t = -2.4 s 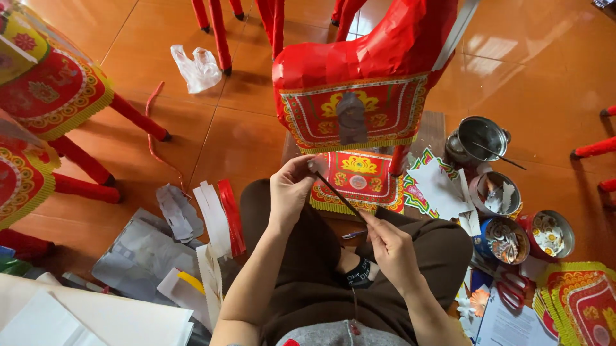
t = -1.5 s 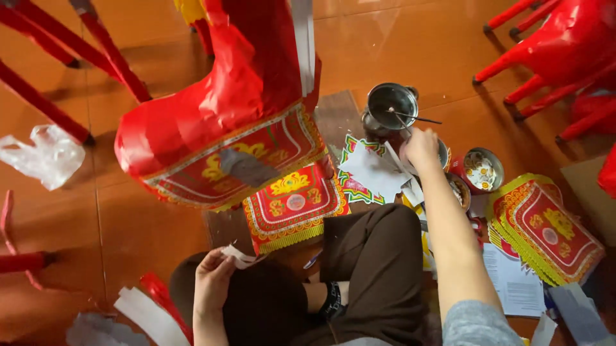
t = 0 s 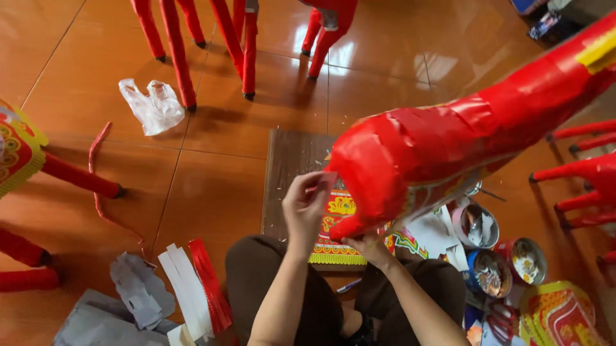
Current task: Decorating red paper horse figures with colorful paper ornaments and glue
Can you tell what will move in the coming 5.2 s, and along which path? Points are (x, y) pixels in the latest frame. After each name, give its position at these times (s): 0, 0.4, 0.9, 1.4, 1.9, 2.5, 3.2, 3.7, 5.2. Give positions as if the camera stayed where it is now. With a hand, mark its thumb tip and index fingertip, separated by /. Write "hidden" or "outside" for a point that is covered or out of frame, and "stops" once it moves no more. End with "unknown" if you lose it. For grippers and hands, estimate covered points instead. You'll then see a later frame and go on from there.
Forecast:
red paper horse with yellow mane and saddle cloth: (433, 149) (451, 143) (457, 145) (454, 147) (410, 145) (373, 121) (377, 129) (366, 122) (376, 124)
pink and green paper ornament with white back: (430, 234) (430, 234) (430, 234) (430, 234) (430, 234) (430, 234) (430, 234) (430, 234) (439, 219)
left hand: (328, 183)/(324, 173) (387, 160)/(394, 153) (412, 180)/(407, 150) (397, 184)/(398, 157) (301, 216)/(303, 207) (301, 192)/(298, 192) (310, 202)/(297, 196) (302, 206)/(293, 207) (337, 253)/(333, 249)
right hand: (346, 236)/(343, 227) (360, 242)/(361, 236) (347, 235)/(348, 222) (344, 237)/(350, 226) (340, 231)/(342, 234) (394, 206)/(410, 188) (400, 203)/(413, 189) (435, 237)/(440, 249) (433, 237)/(433, 223)

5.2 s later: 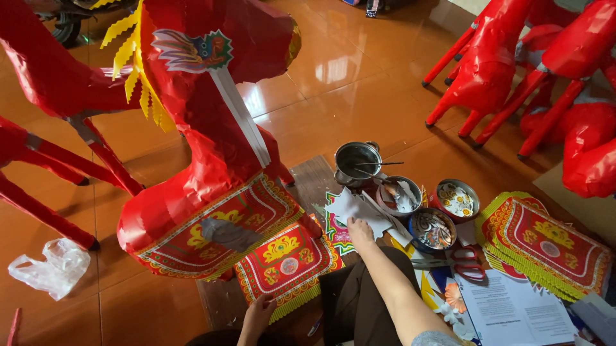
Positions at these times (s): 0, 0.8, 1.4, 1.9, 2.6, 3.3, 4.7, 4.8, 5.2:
thin dark glue brush: (369, 174) (369, 174) (369, 174) (369, 174) (369, 174) (360, 168) (340, 186) (343, 194) (288, 276)
pink and green paper ornament with white back: (354, 210) (358, 208) (352, 208) (343, 215) (339, 218) (286, 266) (278, 271) stops
left hand: (277, 300)/(274, 297) (275, 300)/(273, 295) (276, 298)/(273, 294) (275, 295)/(273, 289) (282, 293)/(281, 286) (273, 275)/(279, 279) (268, 288)/(267, 275) (268, 287)/(267, 275) (271, 294)/(270, 278)
right hand: (358, 229)/(352, 217) (352, 229)/(348, 221) (358, 232)/(353, 232) (350, 224)/(353, 228) (343, 219)/(347, 231) (361, 180)/(358, 176) (345, 199)/(342, 196) (346, 216)/(345, 211) (309, 297)/(299, 285)

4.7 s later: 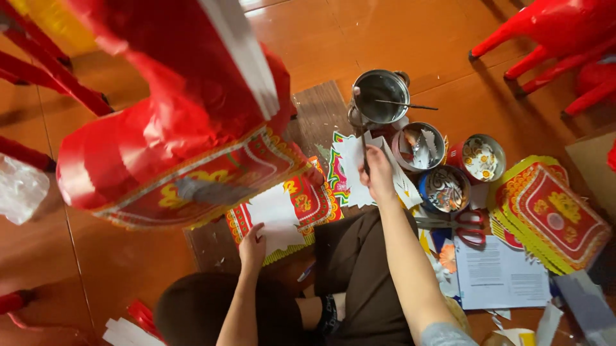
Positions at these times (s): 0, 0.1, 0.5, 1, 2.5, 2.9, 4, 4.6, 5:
thin dark glue brush: (363, 135) (368, 149) (291, 236) (260, 216) (287, 228) (289, 240) (292, 216) (368, 168) (386, 111)
left hand: (263, 235)/(263, 221) (263, 232)/(263, 220) (266, 237)/(266, 222) (258, 240)/(262, 232) (298, 270)/(290, 249) (293, 266)/(291, 249) (287, 269)/(285, 249) (291, 267)/(288, 251) (278, 237)/(267, 223)
right hand: (369, 155)/(365, 149) (369, 181)/(368, 172) (314, 266)/(303, 250) (276, 236)/(267, 224) (307, 251)/(300, 238) (308, 256)/(300, 249) (306, 236)/(301, 229) (367, 193)/(368, 185) (394, 121)/(389, 116)

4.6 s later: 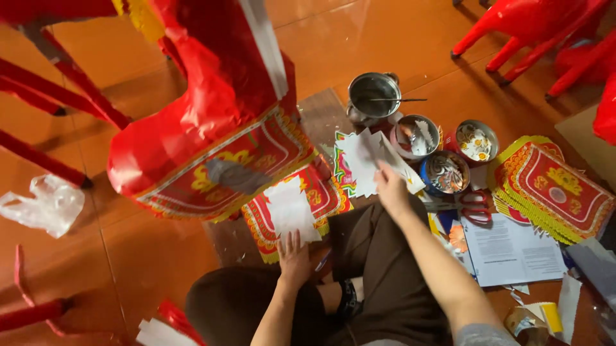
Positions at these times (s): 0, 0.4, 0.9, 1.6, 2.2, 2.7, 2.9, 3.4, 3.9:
red paper horse with yellow mane and saddle cloth: (217, 125) (217, 125) (199, 133) (222, 115) (215, 108) stops
thin dark glue brush: (372, 156) (382, 108) (376, 113) stops
pink and green paper ornament with white back: (291, 210) (294, 208) (297, 206) (297, 206) (290, 253) (199, 231) (124, 147) (177, 129) (174, 132)
left hand: (311, 257)/(306, 244) (296, 231)/(285, 219) (278, 230)/(263, 221) (286, 222)/(275, 210) (268, 268)/(263, 252) (174, 242)/(158, 234) (90, 155)/(79, 161) (148, 136)/(149, 128) (182, 151)/(150, 131)
right hand: (373, 174)/(374, 168) (390, 114)/(385, 110) (335, 119)/(341, 98) (343, 196)/(340, 182) (301, 244)/(299, 242) (225, 196)/(214, 193) (155, 138)/(159, 136) (212, 132)/(193, 116) (216, 134)/(206, 122)

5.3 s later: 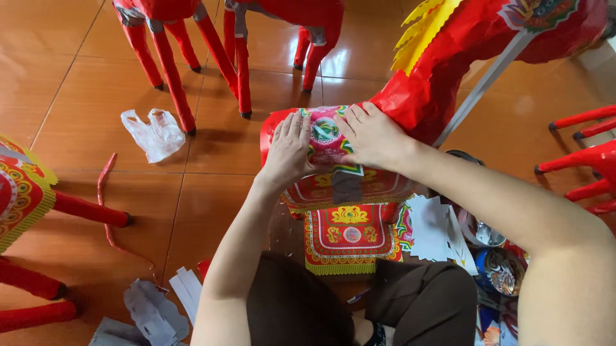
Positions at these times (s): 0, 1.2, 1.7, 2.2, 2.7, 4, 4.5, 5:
red paper horse with yellow mane and saddle cloth: (390, 125) (390, 125) (390, 125) (390, 125) (390, 125) (390, 125) (384, 121) (385, 103)
left hand: (330, 173)/(307, 117) (354, 101)/(343, 110) (359, 80)/(354, 115) (318, 93)/(309, 113) (258, 99)/(264, 104) (366, 245)/(362, 224) (387, 229)/(383, 227) (315, 195)/(302, 177)
right hand: (339, 160)/(337, 115) (327, 192)/(320, 166) (327, 193)/(318, 169) (308, 143)/(325, 105) (368, 217)/(377, 207) (405, 196)/(400, 174) (388, 147)/(394, 132) (376, 188)/(387, 177)

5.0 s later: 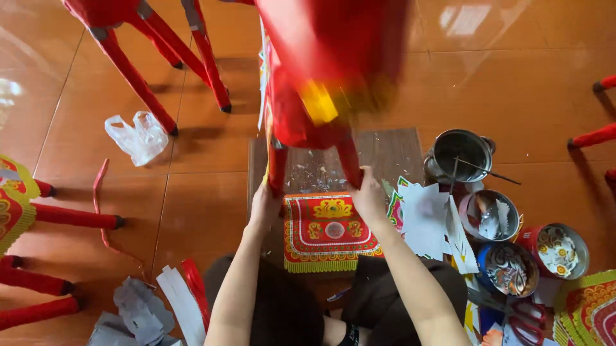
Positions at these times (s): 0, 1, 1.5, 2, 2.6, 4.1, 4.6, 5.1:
red paper horse with yellow mane and saddle cloth: (313, 96) (304, 86) (292, 74) (275, 38) (276, 48) (319, 81) (278, 70) (267, 96)
left hand: (285, 193)/(271, 174) (272, 202)/(254, 179) (289, 117)/(245, 55) (297, 109)/(259, 37) (297, 110)/(260, 42) (285, 197)/(278, 181) (287, 188)/(280, 175) unknown
right hand: (344, 184)/(357, 171) (366, 196)/(366, 180) outside (277, 17)/outside outside (352, 197)/(355, 178) (347, 135)/(341, 127) (333, 113)/(338, 95)

